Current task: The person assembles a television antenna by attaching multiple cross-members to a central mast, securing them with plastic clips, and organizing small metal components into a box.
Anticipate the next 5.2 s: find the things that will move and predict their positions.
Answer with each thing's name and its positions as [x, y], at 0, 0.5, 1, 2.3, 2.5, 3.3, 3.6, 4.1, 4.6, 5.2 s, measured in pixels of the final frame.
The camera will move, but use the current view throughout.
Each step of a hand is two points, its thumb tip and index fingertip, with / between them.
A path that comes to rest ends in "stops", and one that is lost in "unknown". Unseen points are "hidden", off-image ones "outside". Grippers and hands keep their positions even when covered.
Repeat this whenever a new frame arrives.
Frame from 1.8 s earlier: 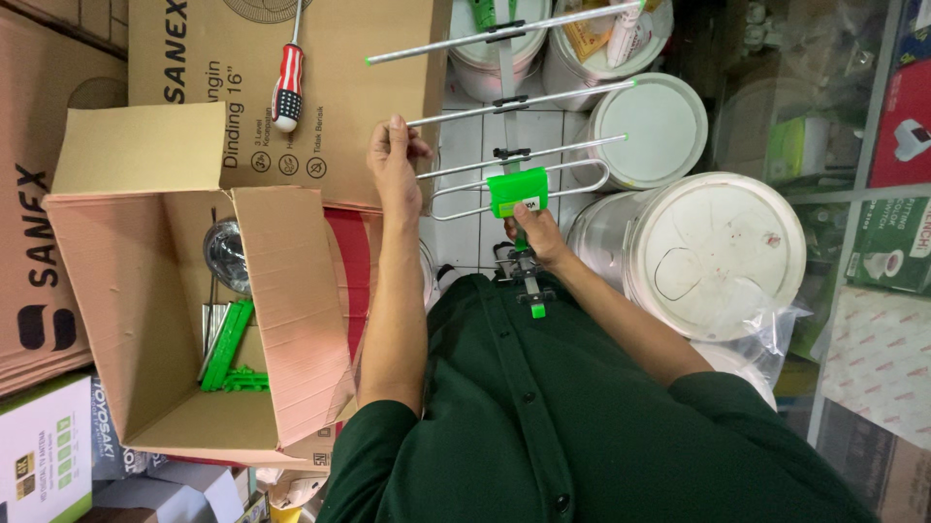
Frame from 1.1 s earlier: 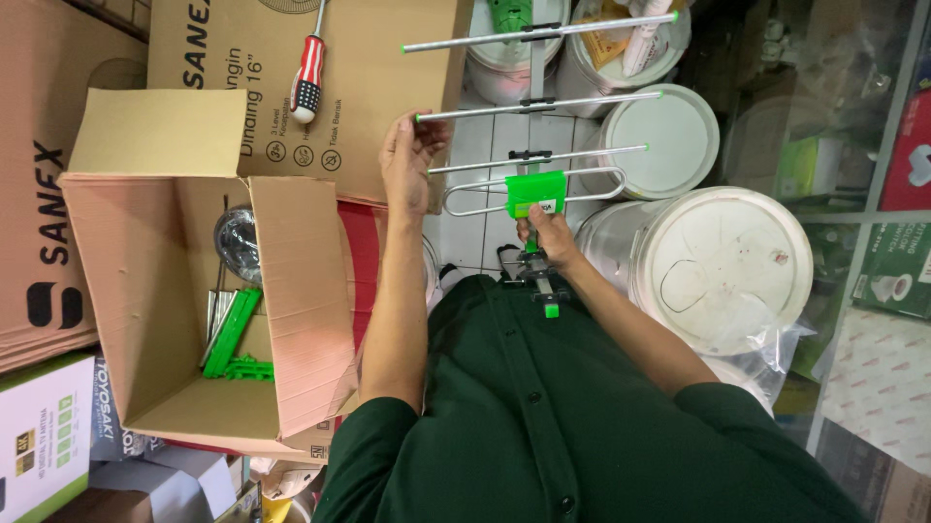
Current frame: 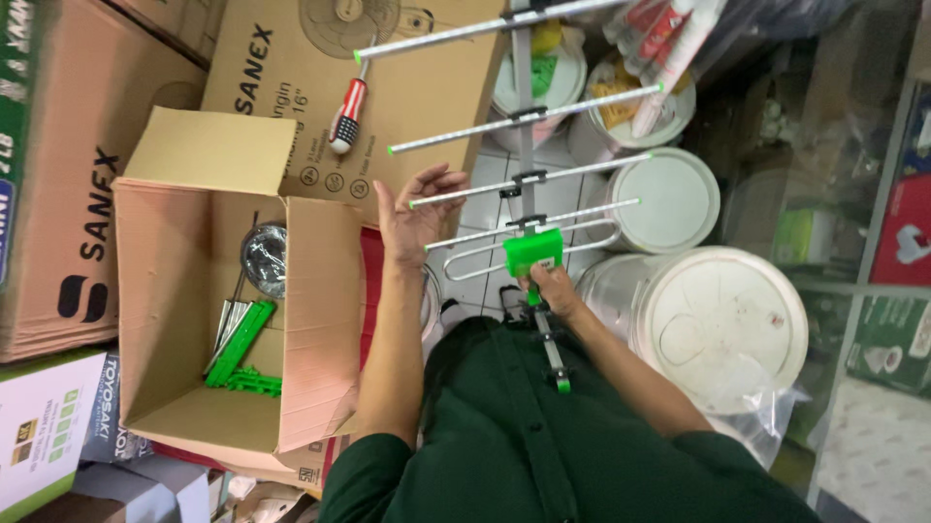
silver TV antenna with green junction box: [528, 177] [529, 193] [491, 182] [430, 157] [429, 157] [404, 170] stops
left hand: [372, 182]/[444, 167] [492, 195]/[526, 178] [436, 239]/[475, 224] [439, 296]/[460, 271] [456, 290]/[457, 267] [426, 307]/[425, 305] [407, 333]/[388, 308] [357, 384]/[333, 350] [237, 465]/[203, 440] [101, 432]/[86, 416]
right hand: [532, 264]/[519, 271] [541, 271]/[510, 271] [529, 269]/[524, 283] [474, 236]/[452, 262] [476, 240]/[451, 253] [513, 263]/[501, 268] [501, 262]/[508, 236] [501, 285]/[491, 271] [321, 410]/[326, 393] [161, 445]/[130, 439]

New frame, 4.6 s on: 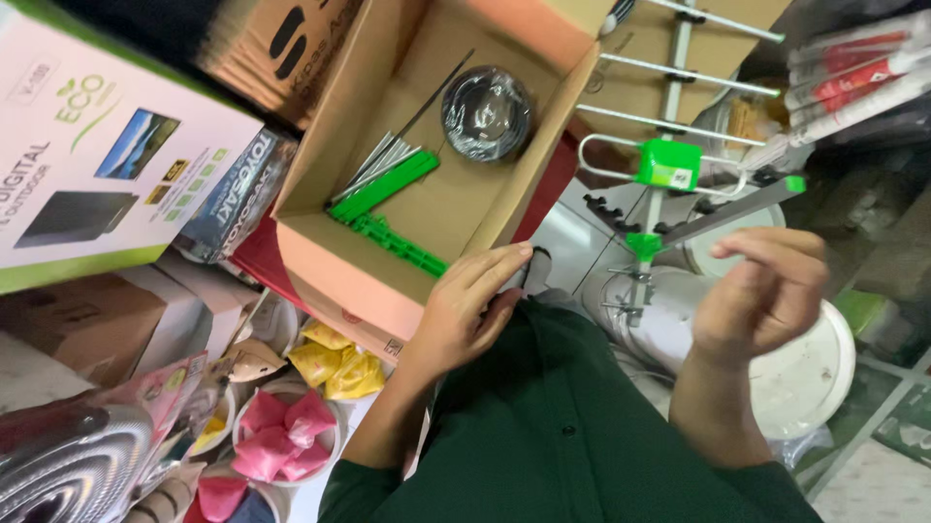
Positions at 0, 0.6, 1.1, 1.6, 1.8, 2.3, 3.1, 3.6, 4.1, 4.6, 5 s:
left hand: [515, 295]/[525, 251] [341, 209]/[342, 183] [313, 199]/[320, 168] [320, 199]/[322, 169] [324, 196]/[325, 169] [335, 195]/[329, 170] [365, 211]/[367, 202] [433, 273]/[437, 259] [674, 279]/[688, 258] [601, 186]/[600, 179] [580, 191]/[579, 179]
right hand: [752, 257]/[747, 244] [397, 249]/[373, 228] [351, 235]/[365, 232] [363, 232]/[370, 230] [375, 236]/[382, 230] [382, 237]/[381, 226] [374, 223]/[374, 205] [458, 280]/[454, 252] [727, 264]/[744, 252] [735, 191]/[733, 182] [673, 144]/[657, 144]

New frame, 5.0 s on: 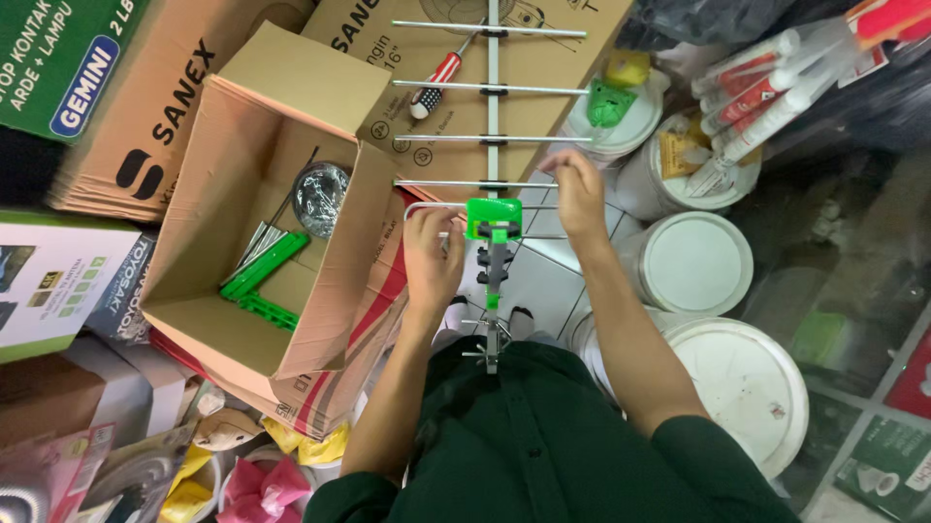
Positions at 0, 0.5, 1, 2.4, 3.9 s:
silver TV antenna with green junction box: [493, 139] [527, 130] [533, 129] [617, 169] [582, 158]
left hand: [458, 224]/[453, 214] [513, 174]/[506, 160] [543, 167]/[524, 163] [629, 177]/[595, 112] [587, 157]/[594, 149]
right hand: [561, 168]/[546, 169] [520, 119]/[543, 127] [526, 113]/[541, 115] [596, 194]/[604, 195] [644, 253]/[629, 248]

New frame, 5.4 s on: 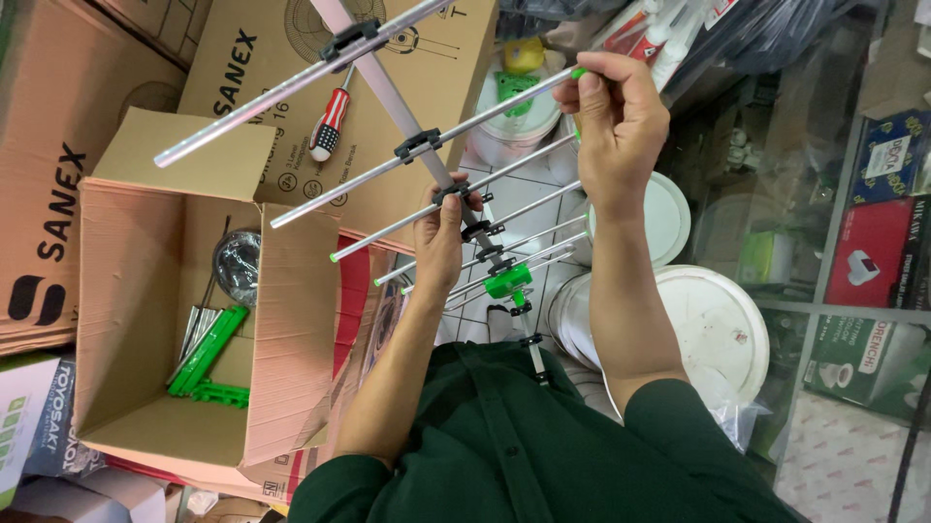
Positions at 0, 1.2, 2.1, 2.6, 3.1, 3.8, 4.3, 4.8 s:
silver TV antenna with green junction box: [451, 193] [451, 195] [455, 196] [456, 196] [456, 192] [469, 182] [477, 184] [488, 190]
small green end cap: [577, 73] [574, 75] [584, 75] [585, 86] [576, 73] [602, 59] [618, 62] [637, 72]
left hand: [452, 194]/[464, 179] [453, 197]/[463, 182] [457, 198]/[468, 181] [459, 196]/[470, 180] [460, 195]/[470, 181] [472, 187]/[480, 169] [478, 189]/[485, 168] [491, 194]/[494, 169]
right hand: [590, 73]/[583, 63] [599, 75]/[581, 68] [607, 67]/[535, 87] [595, 66]/[548, 124] [572, 134]/[549, 114] [542, 209]/[525, 199] [515, 205]/[516, 193] [496, 211]/[504, 166]

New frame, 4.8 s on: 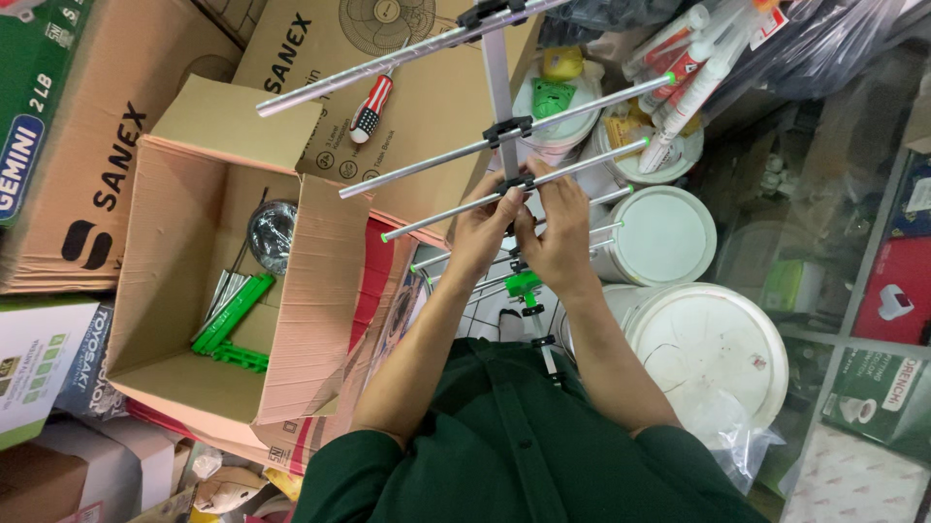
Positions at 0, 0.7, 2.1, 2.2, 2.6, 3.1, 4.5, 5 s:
silver TV antenna with green junction box: [514, 185] [511, 180] [511, 185] [516, 186] [538, 184] [575, 180] [595, 171] [596, 171]
small green end cap: [669, 77] [651, 73] [657, 78] [664, 79] [698, 79] [757, 93] [786, 87] [784, 90]
small green end cap: hidden [527, 164] hidden hidden [505, 178] hidden [435, 149] [441, 145]
left hand: [515, 190]/[521, 167] [510, 185]/[520, 163] [519, 192]/[526, 172] [521, 193]/[523, 167] [525, 207]/[509, 165] [447, 191]/[444, 183] [433, 160]/[430, 144] [440, 157]/[435, 143]
right hand: [520, 205]/[533, 160] [504, 217]/[526, 163] [508, 207]/[527, 181] [507, 206]/[525, 176] [525, 197]/[541, 176] [548, 190]/[563, 192] [566, 181]/[580, 178] [565, 182]/[580, 177]

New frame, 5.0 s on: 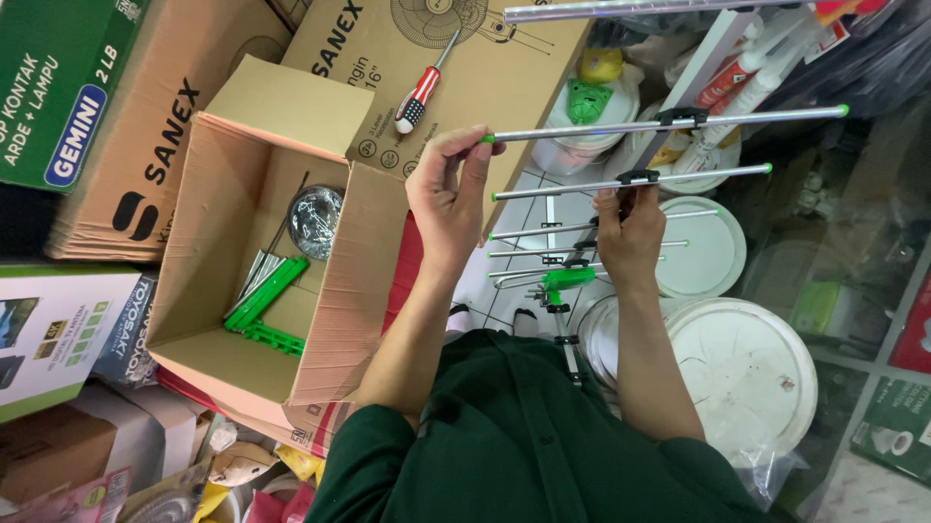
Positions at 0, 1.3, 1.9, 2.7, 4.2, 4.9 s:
silver TV antenna with green junction box: [636, 179] [631, 179] [607, 181] [605, 181] [592, 180] [533, 182]
small green end cap: [844, 110] [828, 103] [794, 94] [794, 93] [785, 87] [645, 76]
small green end cap: [487, 139] [492, 146] [454, 163] [454, 163] [420, 168] [405, 156]
left hand: [485, 151]/[482, 136] [477, 131]/[551, 120] [440, 154]/[527, 166] [437, 154]/[527, 164] [448, 226]/[448, 196] [525, 303]/[522, 282]
right hand: [603, 187]/[618, 183] [600, 189]/[613, 180] [577, 190]/[589, 189] [582, 191]/[592, 184] [577, 193]/[582, 189] [517, 141]/[526, 129]

